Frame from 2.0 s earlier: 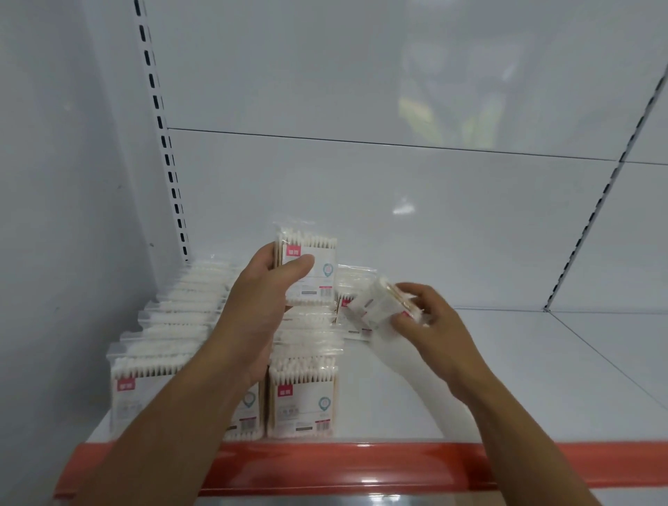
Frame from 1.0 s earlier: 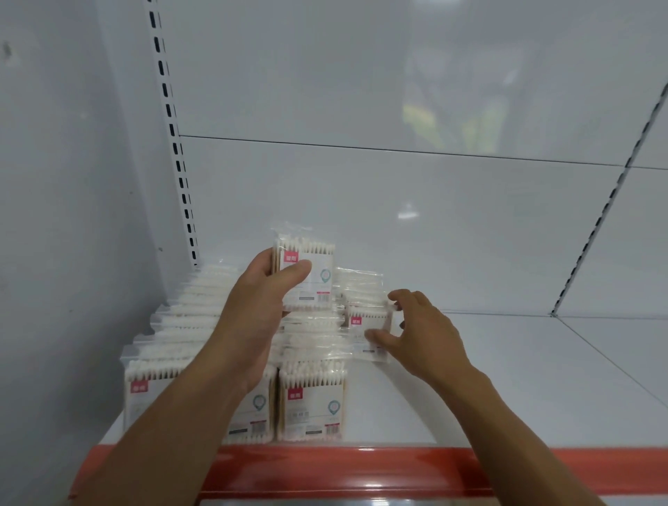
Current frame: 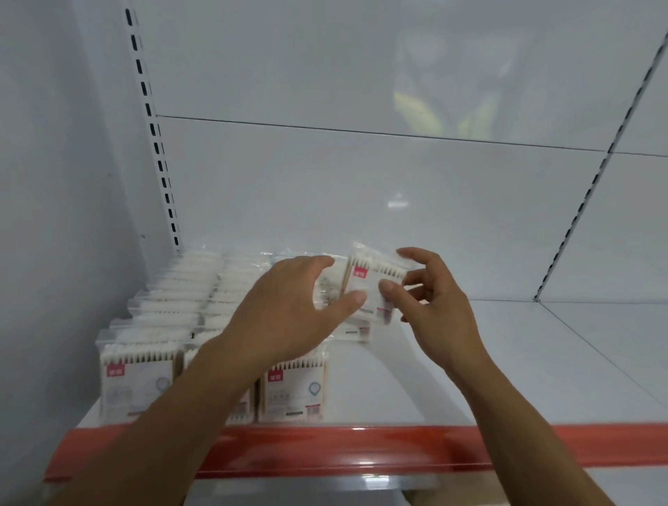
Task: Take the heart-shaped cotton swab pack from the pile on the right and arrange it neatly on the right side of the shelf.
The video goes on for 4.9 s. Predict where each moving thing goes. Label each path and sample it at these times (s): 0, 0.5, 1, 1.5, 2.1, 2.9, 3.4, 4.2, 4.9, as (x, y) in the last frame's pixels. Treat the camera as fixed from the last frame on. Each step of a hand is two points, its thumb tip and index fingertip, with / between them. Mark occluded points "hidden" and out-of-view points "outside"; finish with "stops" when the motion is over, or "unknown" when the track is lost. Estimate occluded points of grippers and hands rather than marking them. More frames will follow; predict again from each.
flat cotton swab pack with red logo: (373, 285) (351, 321) (357, 318) stops
left hand: (366, 289)/(340, 259) (363, 327)/(331, 290) (416, 315)/(387, 277) outside outside outside outside outside outside
right hand: (384, 281)/(396, 256) (360, 314)/(362, 293) (438, 303)/(437, 290) outside outside outside outside outside outside

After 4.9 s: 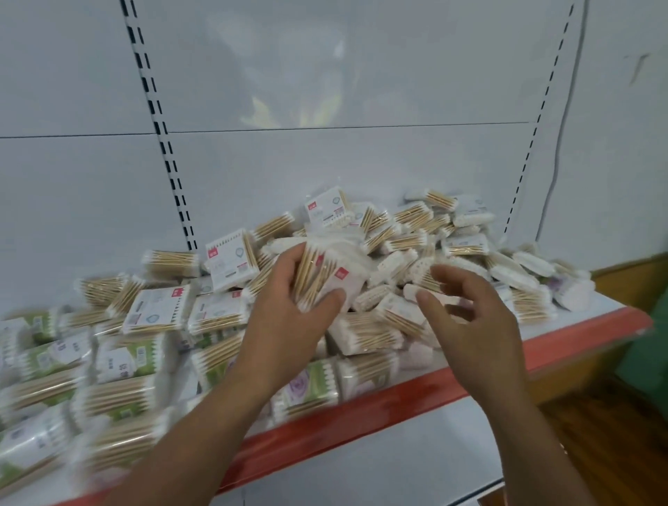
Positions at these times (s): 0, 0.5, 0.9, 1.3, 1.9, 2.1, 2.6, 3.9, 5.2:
flat cotton swab pack with red logo: (310, 273) (320, 267) (266, 266) outside hidden hidden hidden hidden hidden
flat cotton swab pack with red logo: (340, 278) (349, 273) (296, 273) outside hidden hidden hidden hidden hidden
flat cotton swab pack with red logo: (405, 317) (414, 317) (382, 283) (50, 316) hidden hidden hidden hidden hidden
left hand: (341, 292)/(324, 250) (348, 287)/(335, 249) (301, 284)/(280, 247) outside unknown
right hand: (419, 290)/(429, 270) (417, 339)/(418, 309) (393, 304)/(397, 283) (110, 344)/(104, 326) unknown

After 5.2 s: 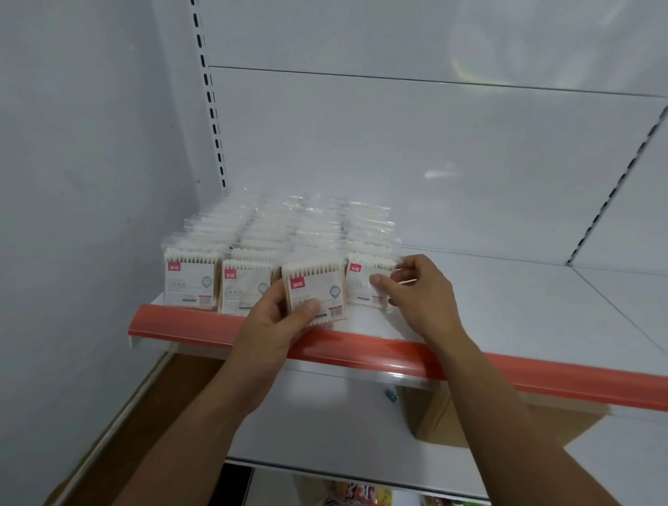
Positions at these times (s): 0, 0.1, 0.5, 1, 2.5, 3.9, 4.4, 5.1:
flat cotton swab pack with red logo: (316, 292) (316, 293) (373, 291) (367, 291) hidden hidden hidden hidden
left hand: (317, 302)/(321, 280) (315, 302)/(321, 281) (368, 291)/(376, 269) (341, 284)/(332, 249) outside outside outside outside
right hand: (372, 273)/(392, 263) (382, 270)/(407, 255) (384, 290)/(388, 282) (373, 287)/(391, 283) outside outside outside outside

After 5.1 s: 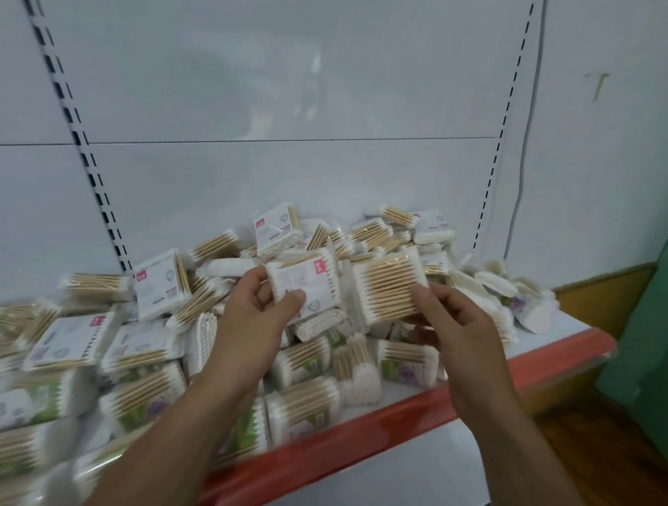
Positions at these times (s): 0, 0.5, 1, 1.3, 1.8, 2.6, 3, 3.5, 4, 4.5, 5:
flat cotton swab pack with red logo: (388, 287) (292, 288) (53, 307) (24, 317) outside hidden hidden hidden hidden hidden hidden
flat cotton swab pack with red logo: (228, 267) (228, 267) (217, 266) (234, 266) (185, 240) hidden hidden hidden hidden hidden hidden
left hand: (298, 294)/(296, 266) (298, 306)/(283, 274) (74, 320)/(46, 303) (44, 334)/(5, 332) outside unknown
right hand: (416, 289)/(406, 290) (319, 296)/(319, 287) (189, 268)/(194, 239) (218, 265)/(224, 252) (200, 201)/(175, 219) unknown

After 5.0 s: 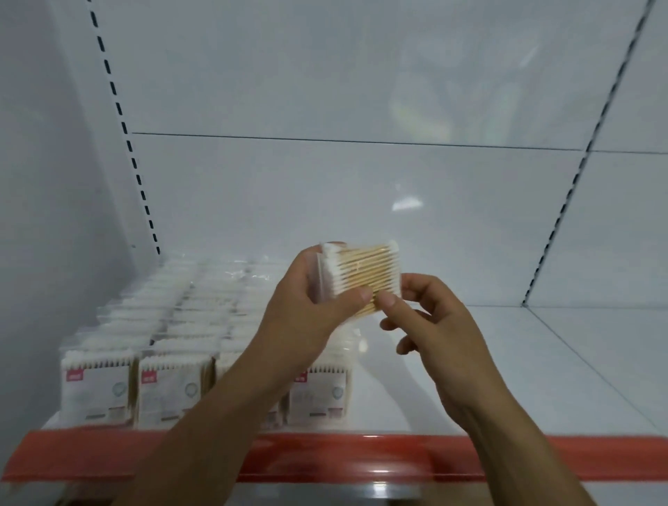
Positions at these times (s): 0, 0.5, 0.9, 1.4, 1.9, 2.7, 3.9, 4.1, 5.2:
flat cotton swab pack with red logo: hidden (363, 251) (368, 233) (327, 242) (344, 250) (391, 234) (360, 290) (361, 289) hidden
flat cotton swab pack with red logo: (362, 276) (435, 227) (409, 257) (372, 281) (366, 283) (366, 283) hidden hidden hidden
left hand: (365, 291)/(349, 251) (353, 253)/(355, 237) (369, 244)/(370, 231) (318, 244)/(319, 231) (334, 252)/(336, 233) (377, 243)/(370, 233) (360, 289)/(339, 272) (361, 282)/(340, 265) outside
right hand: (383, 291)/(389, 279) (438, 258)/(458, 243) (403, 273)/(414, 243) (373, 288)/(380, 278) (378, 276)/(386, 262) (401, 244)/(398, 240) (364, 295)/(376, 290) (386, 289)/(393, 283) outside

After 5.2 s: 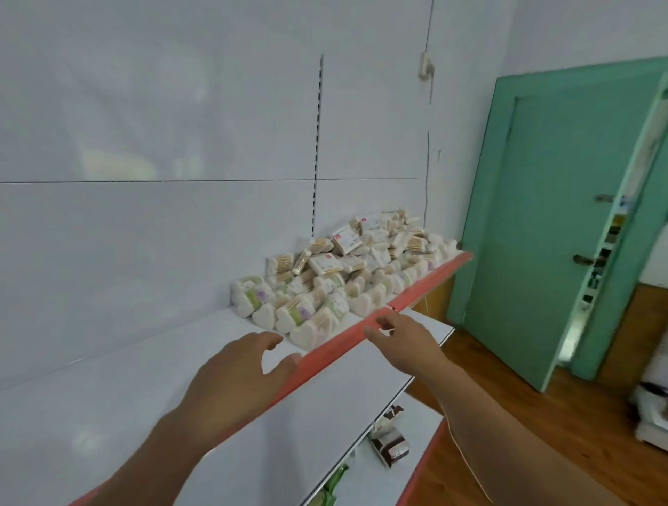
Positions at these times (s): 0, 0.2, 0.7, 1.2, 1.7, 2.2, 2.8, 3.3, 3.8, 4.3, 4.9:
flat cotton swab pack with red logo: (347, 239) (347, 239) (347, 239) (351, 236) (340, 247) (322, 254) (333, 244) (313, 238) (311, 246) (281, 309) hidden
flat cotton swab pack with red logo: (319, 245) (319, 245) (319, 245) (319, 245) (322, 243) (313, 234) (318, 239) (306, 252) (299, 265) (265, 331) outside
flat cotton swab pack with red logo: (325, 263) (325, 263) (325, 263) (325, 263) (325, 263) (325, 263) (325, 263) (324, 265) (323, 262) (316, 267) outside
left hand: (299, 348)/(286, 328) (333, 306)/(318, 296) (343, 258)/(329, 253) (352, 247)/(337, 243) (348, 247)/(344, 245) (329, 251)/(325, 248) (340, 223)/(334, 234) (330, 241)/(320, 236) (330, 253)/(318, 243) (305, 311)/(294, 298) unknown
right hand: (361, 323)/(372, 319) (377, 297)/(384, 291) (361, 235)/(364, 230) (354, 233)/(356, 231) (345, 229)/(337, 226) (333, 225)/(328, 223) (345, 232)/(338, 227) (331, 252)/(322, 240) (329, 256)/(319, 241) (326, 265)/(321, 250) outside

